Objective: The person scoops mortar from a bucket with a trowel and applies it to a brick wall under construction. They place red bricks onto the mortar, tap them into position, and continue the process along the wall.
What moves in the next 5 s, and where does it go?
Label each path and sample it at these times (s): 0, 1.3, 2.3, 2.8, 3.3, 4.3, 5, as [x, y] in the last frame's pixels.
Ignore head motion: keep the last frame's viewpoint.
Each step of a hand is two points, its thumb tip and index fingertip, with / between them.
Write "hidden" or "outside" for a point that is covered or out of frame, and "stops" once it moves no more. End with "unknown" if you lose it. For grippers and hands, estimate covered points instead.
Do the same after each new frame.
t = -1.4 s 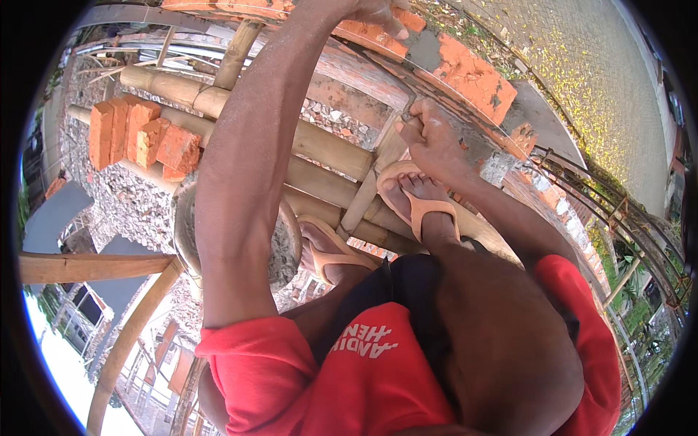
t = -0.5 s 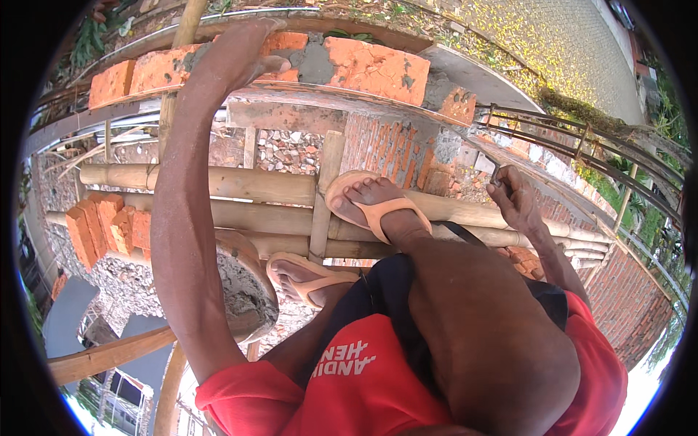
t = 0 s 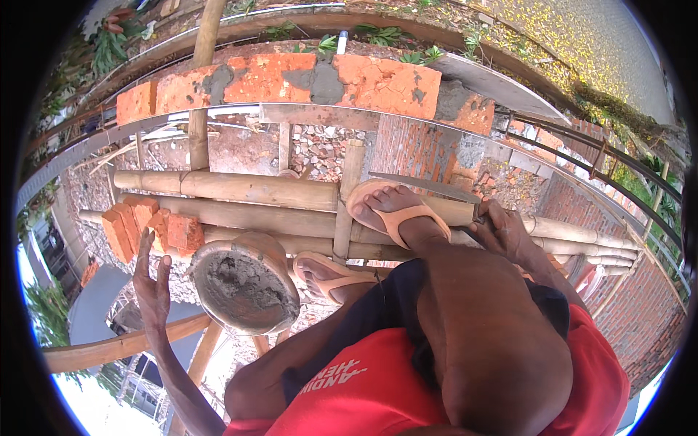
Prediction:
metal trowel with wooden handle: [436, 187] [233, 241] [280, 261] [283, 254] [165, 74] [156, 54] [160, 60]
left hand: [167, 256]/[151, 233] [219, 317]/[242, 310] [228, 316]/[254, 316] [221, 318]/[233, 303] [225, 320]/[233, 303] [124, 146]/[151, 126] [139, 127]/[159, 100]
right hand: [472, 226]/[483, 214] [274, 232]/[252, 228] [299, 259]/[317, 247] [297, 243]/[323, 235] [205, 76]/[209, 55] [188, 9]/[173, 10] [186, 5]/[175, 5]

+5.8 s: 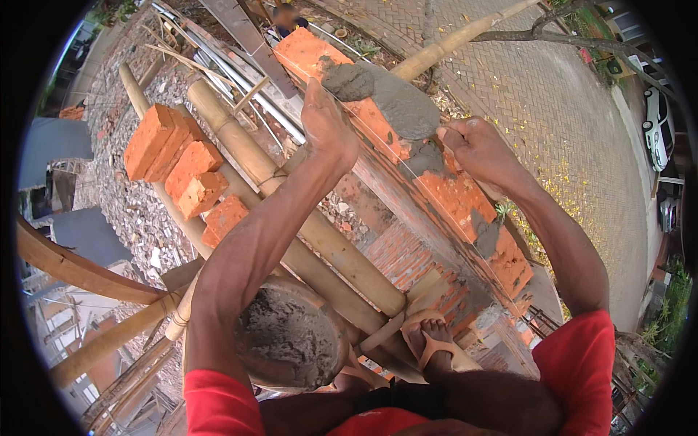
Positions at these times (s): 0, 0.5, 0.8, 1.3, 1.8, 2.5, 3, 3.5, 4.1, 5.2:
metal trowel with wooden handle: [406, 107] [381, 105] [428, 111] [547, 313] [558, 301] [372, 341] [364, 350] [486, 334] [549, 325] [552, 299]
mortar bucket: [286, 332] [286, 332] [286, 332] [286, 332] [279, 330] [317, 326] [316, 329] [277, 321] [276, 330] [279, 324]
left hand: [310, 78]/[324, 74] [302, 78]/[325, 70] [255, 95]/[267, 87] [171, 186]/[167, 176] [174, 291]/[188, 271] [277, 361]/[264, 306] [276, 360]/[264, 308] [175, 303]/[190, 288] [160, 280]/[184, 260] [202, 201]/[182, 180]
right hand: [443, 133]/[453, 153] [418, 116]/[433, 137] [472, 145]/[470, 157] [545, 356]/[540, 357] [485, 343]/[493, 334] [421, 365]/[423, 348] [413, 356]/[414, 349] [503, 368]/[499, 362] [542, 368]/[549, 364] [556, 339]/[558, 344]

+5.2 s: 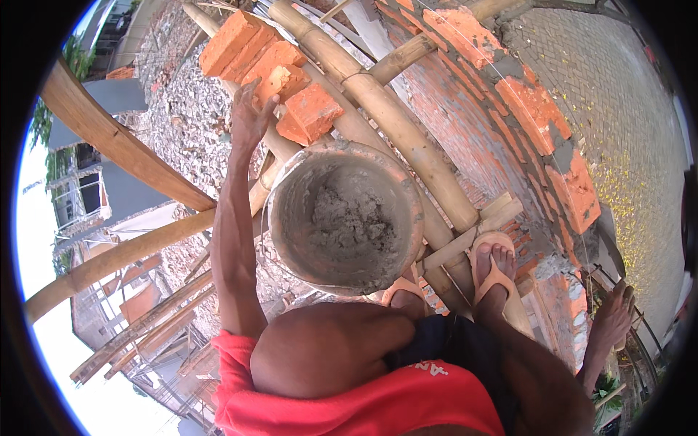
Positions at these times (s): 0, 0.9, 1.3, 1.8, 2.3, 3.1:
metal trowel with wooden handle: [611, 259] [553, 265] [552, 260] [559, 259] [544, 269] [527, 286]
red half brick: [313, 110] [313, 110] [313, 110] [280, 89] [272, 40] [605, 257]
small orange brick piece: [282, 83] [276, 66] [262, 47] stops
left hand: [280, 96]/[261, 79] [260, 57]/[268, 59] [255, 44]/[247, 37] [282, 90]/[270, 67] [184, 83]/[256, 24] [581, 257]/[614, 236]
right hand: [609, 306]/[609, 314] [549, 308]/[549, 318] [549, 303]/[547, 316] [552, 303]/[547, 317] [538, 308]/[532, 316] [516, 320]/[506, 326]

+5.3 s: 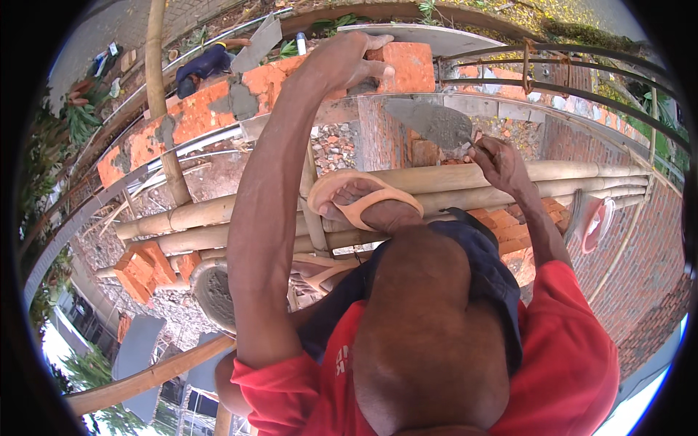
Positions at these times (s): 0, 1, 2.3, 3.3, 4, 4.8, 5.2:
metal trowel with wooden handle: [438, 123] [451, 105] [465, 73] [398, 28] [267, 89] [253, 242] [276, 255]
mortar bucket: [221, 294] [221, 294] [221, 294] [221, 294] [221, 294] [238, 276] [236, 279]
left hand: [387, 74]/[385, 40] [344, 39]/[333, 8] [391, 110]/[397, 91] [393, 99]/[398, 79] [199, 181]/[192, 158] [214, 313]/[229, 297] [217, 310]/[237, 303]
right hand: [474, 152]/[482, 151] [494, 148]/[500, 135] [477, 147]/[491, 136] [449, 61]/[446, 50] [354, 120]/[347, 96] [285, 236]/[286, 227] [279, 234]/[290, 217]

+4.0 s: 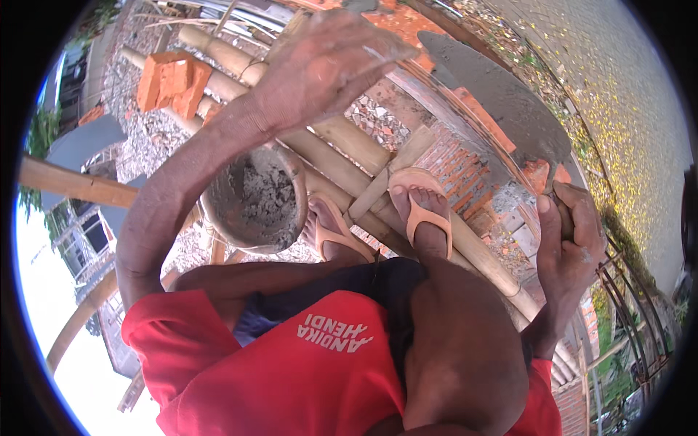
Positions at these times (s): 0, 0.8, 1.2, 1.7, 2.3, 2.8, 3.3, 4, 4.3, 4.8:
metal trowel with wooden handle: [513, 109] [327, 167] [334, 198] [349, 155] [341, 198] [405, 192] [563, 186] [543, 204] [556, 206] [528, 206]
mortar bucket: [254, 196] [272, 184] [272, 185] [271, 185] [273, 183] [288, 178] [285, 178] [282, 177] stops
left hand: [368, 79]/[387, 57] [219, 191]/[243, 188] [228, 191]/[248, 201] [225, 191]/[249, 198] [220, 192]/[245, 196] [207, 196]/[228, 187] [207, 194]/[228, 190] [201, 191]/[226, 189] [204, 196]/[222, 193] [203, 195]/[223, 194]
right hand: [538, 197]/[550, 183] [369, 193]/[377, 188] [372, 189]/[392, 186] [396, 181]/[394, 166] [378, 194]/[395, 202] [448, 224]/[451, 227] [561, 243]/[571, 243] [516, 256]/[518, 255] [530, 257]/[528, 257] [521, 261]/[508, 266]

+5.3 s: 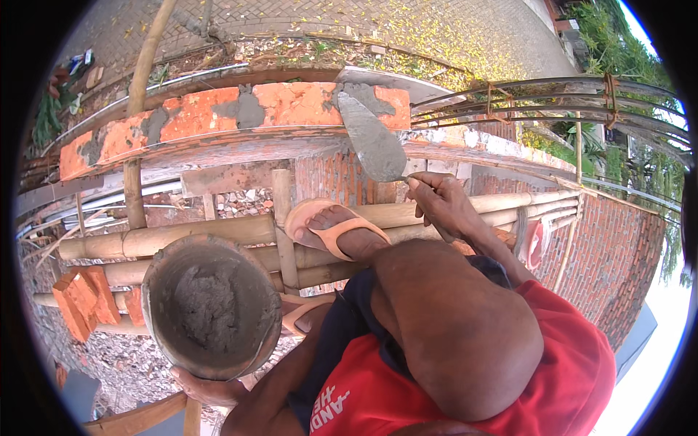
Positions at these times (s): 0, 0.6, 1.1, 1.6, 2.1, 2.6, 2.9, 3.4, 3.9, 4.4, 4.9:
metal trowel with wooden handle: [374, 144] [378, 137] [404, 154] [423, 150] [429, 146] [315, 70] [321, 66] [322, 141] [319, 143] [218, 125] [213, 133]
left hand: [179, 368]/[187, 359] [180, 373]/[190, 363] [182, 371]/[177, 366] [174, 373]/[181, 363] [178, 372]/[184, 350] [177, 370]/[188, 348] [177, 372]/[184, 351] [177, 379]/[184, 359] [187, 382]/[191, 361] [193, 375]/[198, 357] [193, 378]/[199, 359]
right hand: [415, 182]/[410, 190] [420, 177]/[414, 189] [431, 185]/[436, 176] [456, 181]/[459, 173] [458, 177]/[460, 169] [387, 76]/[374, 65] [395, 95]/[395, 83] [348, 181]/[358, 172] [348, 182]/[357, 174] [257, 162]/[268, 149] [255, 166]/[263, 158]

